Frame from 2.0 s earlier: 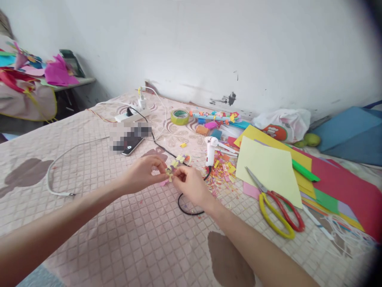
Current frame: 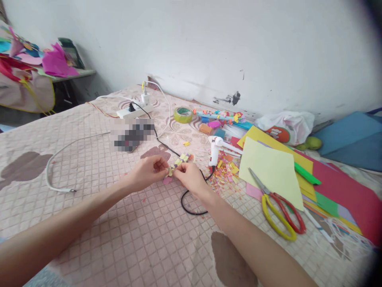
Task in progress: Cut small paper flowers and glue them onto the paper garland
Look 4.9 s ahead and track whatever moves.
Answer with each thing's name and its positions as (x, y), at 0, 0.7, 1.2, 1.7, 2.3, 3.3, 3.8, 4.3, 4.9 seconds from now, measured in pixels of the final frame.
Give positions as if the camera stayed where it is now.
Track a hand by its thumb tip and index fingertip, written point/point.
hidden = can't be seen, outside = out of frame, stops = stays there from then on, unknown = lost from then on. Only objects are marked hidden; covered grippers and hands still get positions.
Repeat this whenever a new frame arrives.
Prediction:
right hand: (173, 172)/(174, 176) (172, 173)/(173, 176) (172, 173)/(173, 177) (173, 174)/(173, 177) (171, 173)/(172, 178) (181, 172)/(182, 179) (176, 174)/(175, 178) (174, 174)/(175, 178) (217, 202)/(218, 212)

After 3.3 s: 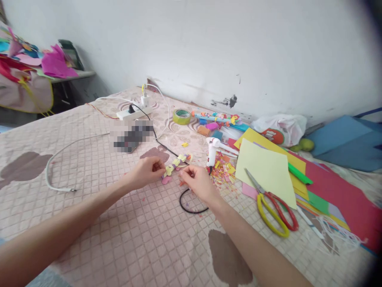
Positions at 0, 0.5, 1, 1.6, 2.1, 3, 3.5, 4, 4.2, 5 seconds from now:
small pale yellow paper flower: (169, 170) (169, 170) (168, 170) (170, 170) (170, 170) (175, 171) (177, 171) (178, 171) (180, 171) hidden
paper flower garland: (175, 164) (176, 164) (176, 163) (177, 165) (177, 165) (179, 164) (189, 164) (191, 165) (192, 165) (186, 165)
left hand: (166, 172)/(163, 174) (166, 172)/(164, 173) (166, 171)/(163, 174) (168, 177)/(165, 170) (171, 179)/(166, 172) (161, 177)/(164, 174) (178, 185)/(178, 180) (178, 186)/(180, 179) (179, 185)/(180, 180) (171, 182)/(173, 177)
right hand: (180, 172)/(181, 178) (174, 174)/(173, 178) (173, 174)/(173, 178) (214, 200)/(215, 210) (234, 212)/(232, 222) (227, 210)/(226, 219) (189, 179)/(188, 177) (195, 177)/(194, 176) (195, 179)/(192, 179) (207, 185)/(202, 185)

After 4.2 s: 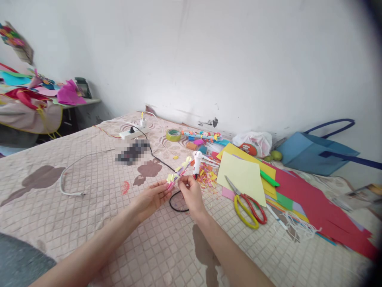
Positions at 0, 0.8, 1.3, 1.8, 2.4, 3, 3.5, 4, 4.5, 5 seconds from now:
paper flower garland: (180, 171) (174, 170) (169, 157) (171, 158) (166, 161) stops
scissors with yellow and red handles: (244, 203) (244, 203) (244, 203) (244, 203) (244, 203) (243, 201) (248, 195) (250, 198) stops
pale yellow paper sheet: (241, 177) (241, 177) (241, 177) (241, 177) (241, 177) (241, 177) (241, 177) (240, 170) (283, 185) (269, 187)
left hand: (169, 186)/(170, 182) (162, 182)/(164, 177) (158, 169)/(161, 165) (161, 168)/(169, 167) (173, 182)/(174, 183) (188, 183)/(189, 180) (186, 180)/(186, 179) (186, 180)/(185, 179) (186, 180)/(185, 179) (189, 182)/(188, 184)
right hand: (181, 182)/(179, 182) (188, 182)/(185, 183) (206, 196)/(203, 198) (212, 198)/(211, 201) (245, 191)/(243, 194) (243, 206)/(250, 202) (253, 195)/(258, 196) (261, 176)/(263, 174) (314, 198)/(319, 199) (236, 164)/(238, 161)

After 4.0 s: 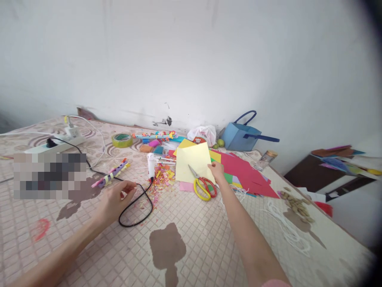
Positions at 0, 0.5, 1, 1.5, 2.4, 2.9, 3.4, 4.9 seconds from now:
pale yellow paper sheet: (194, 163) (223, 167) (214, 171) stops
bright yellow paper sheet: (187, 143) (187, 143) (187, 143) (187, 143) (187, 143) (184, 137) (190, 126) (194, 220)
left hand: (136, 190)/(136, 189) (135, 190)/(136, 189) (137, 191)/(137, 194) (139, 195)/(140, 197) (141, 196)/(141, 197) (137, 193)/(139, 193) (134, 192)/(137, 191) (155, 225)/(167, 220)
right hand: (209, 163)/(211, 161) (241, 170)/(244, 170) (190, 158)/(191, 155) unknown

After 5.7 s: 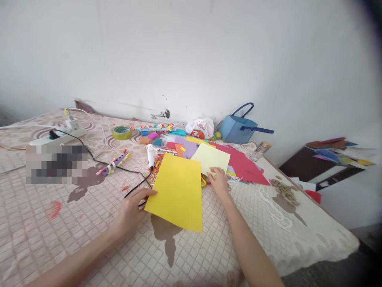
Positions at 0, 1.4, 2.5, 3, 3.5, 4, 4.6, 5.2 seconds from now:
scissors with yellow and red handles: (205, 180) (211, 167) (208, 185) stops
left hand: (148, 204)/(156, 195) (154, 219)/(159, 222) (157, 205)/(152, 209) (154, 209)/(155, 197) (147, 214)/(150, 202) (148, 217)/(151, 205) (153, 218)/(144, 228) (152, 218)/(143, 226)
right hand: (209, 174)/(207, 171) (215, 172)/(218, 168) (201, 210)/(201, 215) (201, 212)/(201, 217) (200, 217)/(202, 220) (204, 221)/(203, 217) (203, 222)/(205, 227) (206, 222)/(207, 229)

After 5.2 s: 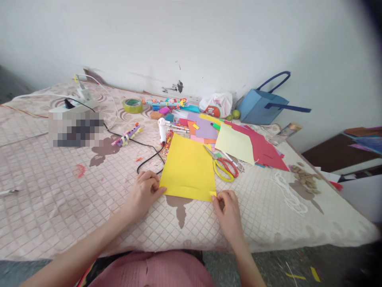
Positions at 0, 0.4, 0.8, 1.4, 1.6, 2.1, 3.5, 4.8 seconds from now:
left hand: (164, 188)/(156, 194) (163, 187)/(159, 189) (162, 187)/(158, 184) (161, 187)/(163, 180) (163, 189)/(180, 184) (168, 198)/(188, 199) (165, 200)/(185, 200) (165, 180)/(165, 171)
right hand: (216, 198)/(217, 204) (216, 197)/(217, 204) (217, 198)/(218, 197) (218, 199)/(218, 191) (218, 199)/(218, 191) (217, 199)/(217, 192) (181, 226)/(186, 197) (208, 219)/(211, 198)

